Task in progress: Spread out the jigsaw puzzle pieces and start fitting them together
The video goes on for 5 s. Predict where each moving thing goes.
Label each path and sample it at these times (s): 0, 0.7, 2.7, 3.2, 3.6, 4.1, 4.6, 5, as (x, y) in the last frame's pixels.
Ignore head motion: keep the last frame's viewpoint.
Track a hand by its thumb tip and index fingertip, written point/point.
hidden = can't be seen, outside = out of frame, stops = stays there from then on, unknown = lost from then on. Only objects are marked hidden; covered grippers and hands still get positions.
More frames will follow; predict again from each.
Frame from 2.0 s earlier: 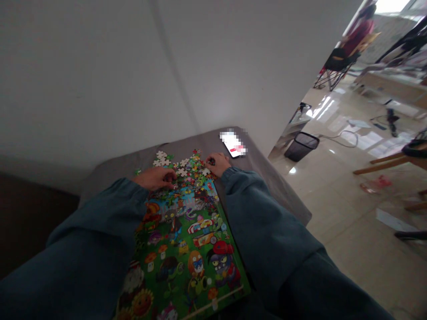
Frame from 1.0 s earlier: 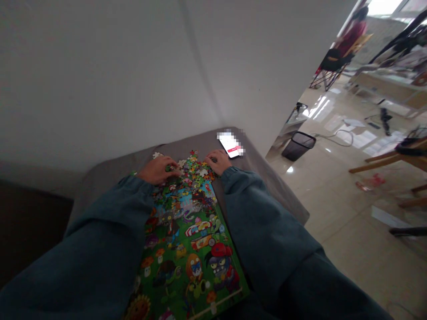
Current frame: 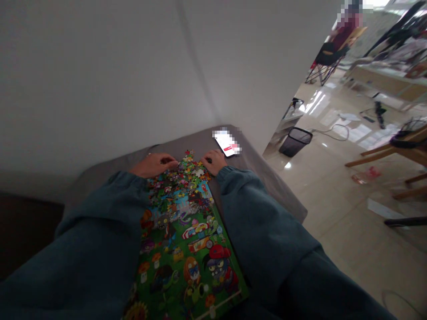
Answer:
pile of colorful jigsaw puzzle pieces: (179, 174) (185, 175) (174, 176) (173, 177) (174, 176) (172, 178) stops
left hand: (178, 165)/(176, 165) (192, 166)/(186, 165) (160, 161)/(154, 161) (149, 158)/(145, 152) (160, 164)/(160, 163) (152, 157)/(150, 153) (160, 166)/(157, 166) (146, 173)/(147, 169)

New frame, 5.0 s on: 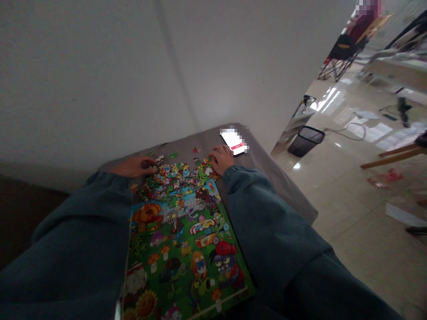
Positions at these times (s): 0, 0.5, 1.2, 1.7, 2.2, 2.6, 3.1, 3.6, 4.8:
pile of colorful jigsaw puzzle pieces: (177, 175) (177, 176) (176, 175) (175, 176) (175, 176) (177, 176) (179, 177) (174, 175) (165, 178)
left hand: (155, 169)/(156, 165) (157, 171)/(157, 167) (156, 168)/(152, 169) (149, 170)/(152, 165) (153, 161)/(153, 158) (160, 160)/(156, 159) (169, 196)/(171, 180) (152, 181)/(154, 170) (137, 167)/(136, 167)
right hand: (213, 158)/(208, 157) (213, 159)/(208, 158) (213, 159)/(207, 158) (212, 159)/(207, 159) (213, 159)/(208, 159) (212, 159)/(207, 159) (205, 169)/(202, 163) (203, 168)/(199, 161) (191, 182)/(192, 164)

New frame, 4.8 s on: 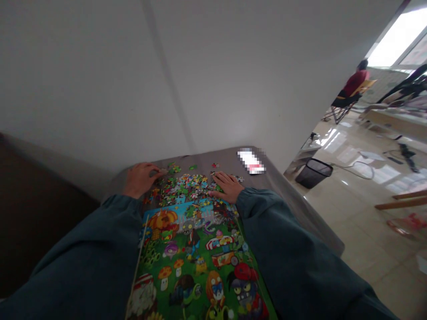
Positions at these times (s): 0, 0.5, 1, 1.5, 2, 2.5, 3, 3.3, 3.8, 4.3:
pile of colorful jigsaw puzzle pieces: (185, 186) (193, 185) (192, 181) (192, 183) (192, 184) (196, 182) (193, 182) (194, 182) (194, 184) (194, 179)
left hand: (163, 172)/(160, 172) (180, 190)/(180, 182) (197, 214)/(204, 199) (182, 213)/(190, 204) (175, 203)/(179, 195) (181, 210)/(187, 197) (176, 199)/(178, 187) stops
right hand: (210, 193)/(211, 176) (207, 191)/(205, 175) (210, 185)/(209, 174) (212, 192)/(205, 182) (214, 191)/(210, 182) (214, 191)/(211, 183) (208, 199)/(206, 183) (209, 197)/(207, 180) (209, 196)/(208, 178) (187, 286)/(176, 250)

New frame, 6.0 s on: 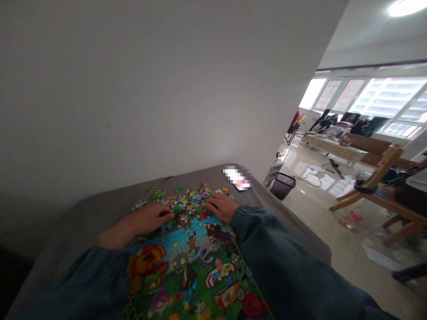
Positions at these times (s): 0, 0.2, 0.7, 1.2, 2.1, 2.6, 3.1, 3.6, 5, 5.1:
left hand: (174, 212)/(169, 221) (183, 212)/(182, 215) (152, 219)/(138, 230) (164, 204)/(159, 209) (155, 201)/(154, 199) (151, 198)/(153, 201) (168, 196)/(169, 190) (171, 231)/(173, 215) (167, 234)/(168, 232) (167, 234)/(171, 232)
right hand: (204, 206)/(206, 208) (202, 208)/(203, 205) (225, 190)/(228, 197) (217, 194)/(216, 198) (220, 198)/(222, 206) (226, 209)/(239, 215) (218, 207)/(217, 207) (206, 225)/(199, 218) (203, 224)/(198, 219) (204, 221)/(198, 217)

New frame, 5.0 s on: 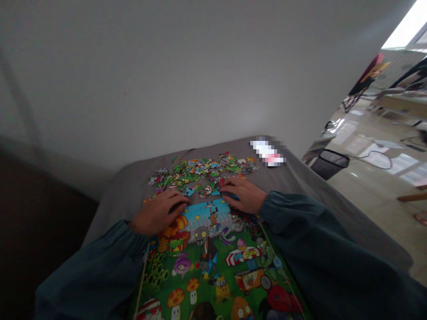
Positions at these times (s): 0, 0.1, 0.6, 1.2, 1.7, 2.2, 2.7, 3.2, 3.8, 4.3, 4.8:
left hand: (187, 204)/(190, 202) (188, 205)/(192, 202) (183, 176)/(184, 167) (195, 179)/(194, 167) (196, 191)/(196, 176) (192, 186)/(191, 173) (191, 190)/(185, 174) (182, 178)/(177, 166) (183, 182)/(180, 170) (174, 166)/(178, 163) (160, 171)/(163, 170)
right hand: (223, 199)/(219, 193) (225, 196)/(219, 191) (229, 173)/(229, 159) (226, 185)/(219, 172) (219, 209)/(212, 191) (219, 222)/(212, 200) stops

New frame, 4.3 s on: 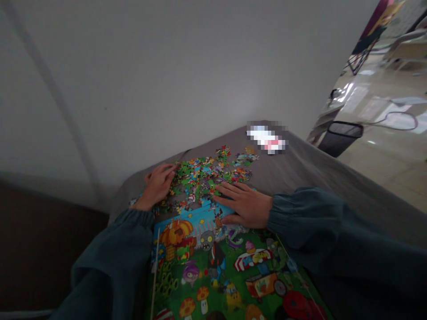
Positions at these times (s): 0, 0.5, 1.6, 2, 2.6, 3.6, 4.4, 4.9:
pile of colorful jigsaw puzzle pieces: (199, 176) (195, 180) (190, 174) (191, 178) (196, 175) stops
left hand: (171, 171)/(175, 167) (158, 179)/(162, 178) (212, 187)/(212, 171) (211, 197)/(210, 180) (197, 190)/(192, 174) (203, 177)/(200, 163) (204, 174)/(199, 162) (213, 176)/(213, 167)
right hand: (220, 223)/(212, 197) (220, 223)/(212, 198) (213, 186)/(211, 169) (223, 179)/(224, 167) (222, 182)/(224, 165) (220, 182)/(218, 166) (229, 163)/(231, 151) (227, 164)/(227, 152)

